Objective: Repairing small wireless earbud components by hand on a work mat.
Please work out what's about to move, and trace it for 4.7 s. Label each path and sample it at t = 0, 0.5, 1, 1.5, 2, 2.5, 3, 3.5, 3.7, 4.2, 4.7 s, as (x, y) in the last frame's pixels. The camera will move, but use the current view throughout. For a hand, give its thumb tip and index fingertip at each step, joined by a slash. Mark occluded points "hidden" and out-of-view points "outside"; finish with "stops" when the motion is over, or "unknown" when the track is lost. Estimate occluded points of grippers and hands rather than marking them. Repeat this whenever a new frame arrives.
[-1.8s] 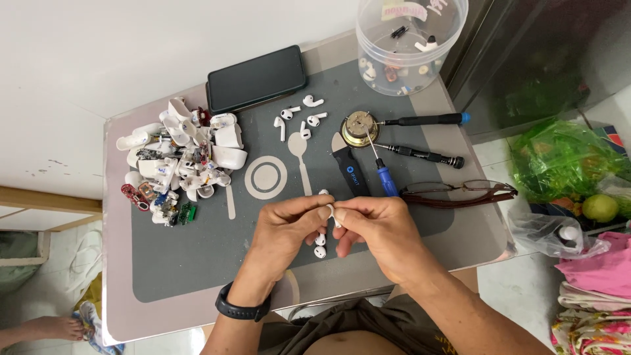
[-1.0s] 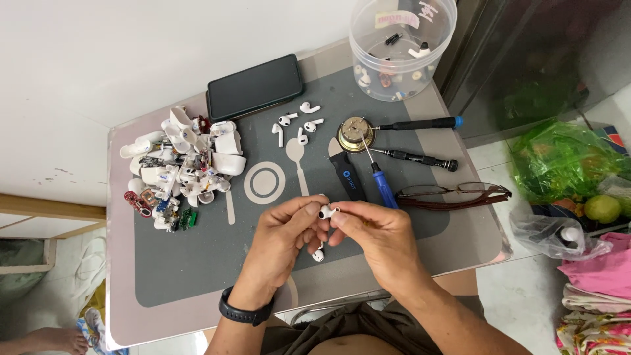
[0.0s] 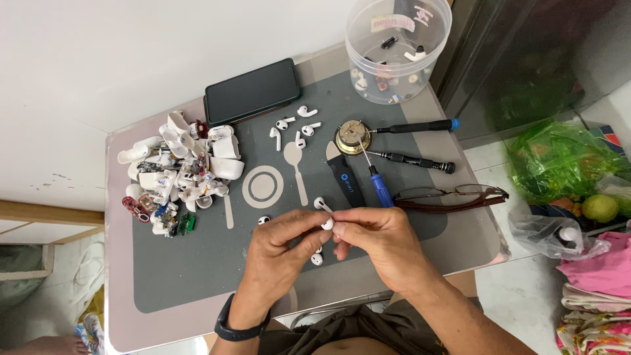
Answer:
white wireless earbud: (327, 224) (329, 220) (329, 224) (327, 228) (325, 235) (323, 240) (323, 241) (321, 241) (305, 231) (247, 191) (277, 163)
left hand: (328, 237)/(332, 218) (329, 236)/(332, 213) (330, 237)/(332, 217) (327, 241)/(329, 221) (325, 247)/(327, 226) (326, 252)/(326, 229) (327, 255)/(327, 234) (316, 251)/(318, 225) (298, 239)/(304, 215) (250, 201)/(255, 184) (278, 173)/(279, 155)
right hand: (338, 230)/(328, 221) (340, 228)/(331, 218) (340, 232)/(330, 222) (337, 241)/(330, 225) (334, 246)/(329, 233) (332, 249)/(331, 234) (334, 249)/(333, 241) (329, 253)/(335, 245) (331, 249)/(337, 245) (340, 294)/(336, 288) (347, 328)/(361, 340)

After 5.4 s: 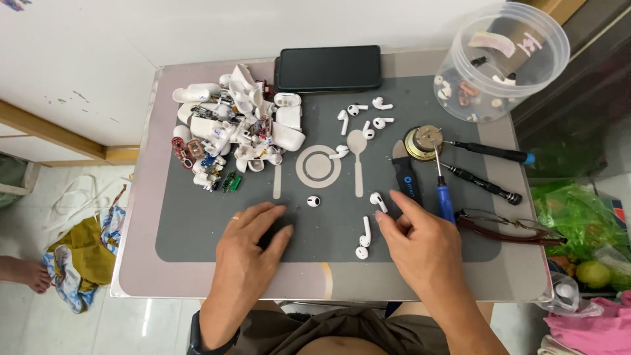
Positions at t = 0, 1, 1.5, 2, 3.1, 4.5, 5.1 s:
open white earbud body with stem: (378, 200) (391, 220) (389, 237) (380, 237) stops
small white earbud cap with black grille: (314, 201) (353, 218) (380, 229) stops
left hand: (288, 233)/(284, 210) (336, 213)/(331, 214) (383, 242)/(390, 231) (373, 238)/(383, 228) (375, 245)/(382, 233) (372, 236)/(381, 227) (373, 231)/(381, 227)
right hand: (385, 218)/(394, 196) (399, 232)/(395, 223) (400, 246)/(390, 235) (388, 250)/(385, 234) (386, 250)/(381, 235) (386, 251)/(388, 233) (388, 245)/(390, 229)

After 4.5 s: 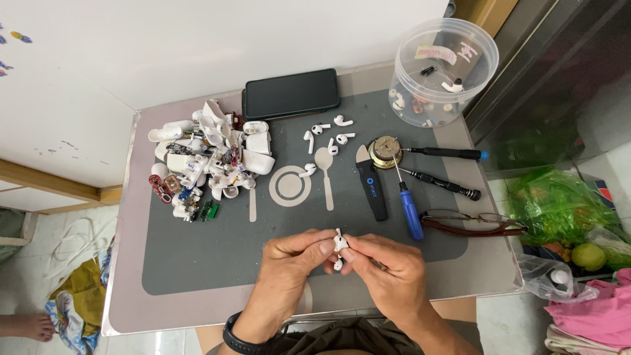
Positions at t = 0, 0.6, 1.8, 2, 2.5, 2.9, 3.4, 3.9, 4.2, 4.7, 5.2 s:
open white earbud body with stem: (342, 244) (344, 241) (358, 232) (359, 231) (362, 234) (357, 230) (374, 240) (374, 225) (363, 231) hidden hidden
small white earbud cap with black grille: (337, 240) (340, 239) (353, 231) (353, 229) hidden hidden hidden hidden (284, 225) stops
left hand: (330, 247)/(338, 237) (331, 241)/(341, 235) (352, 239)/(355, 229) (352, 236)/(356, 229) (353, 230)/(362, 235) (351, 235)/(355, 229) (357, 234)/(362, 238) (312, 239)/(308, 227) (376, 124)/(372, 118) (426, 85)/(414, 79) (447, 51)/(445, 62)
right hand: (345, 259)/(342, 241) (346, 253)/(343, 237) (357, 245)/(355, 229) (360, 244)/(358, 228) (364, 243)/(362, 231) (363, 239)/(355, 232) (376, 248)/(378, 240) (377, 236)/(374, 221) (368, 241)/(364, 229) (351, 243)/(351, 234) (360, 241)/(362, 231)

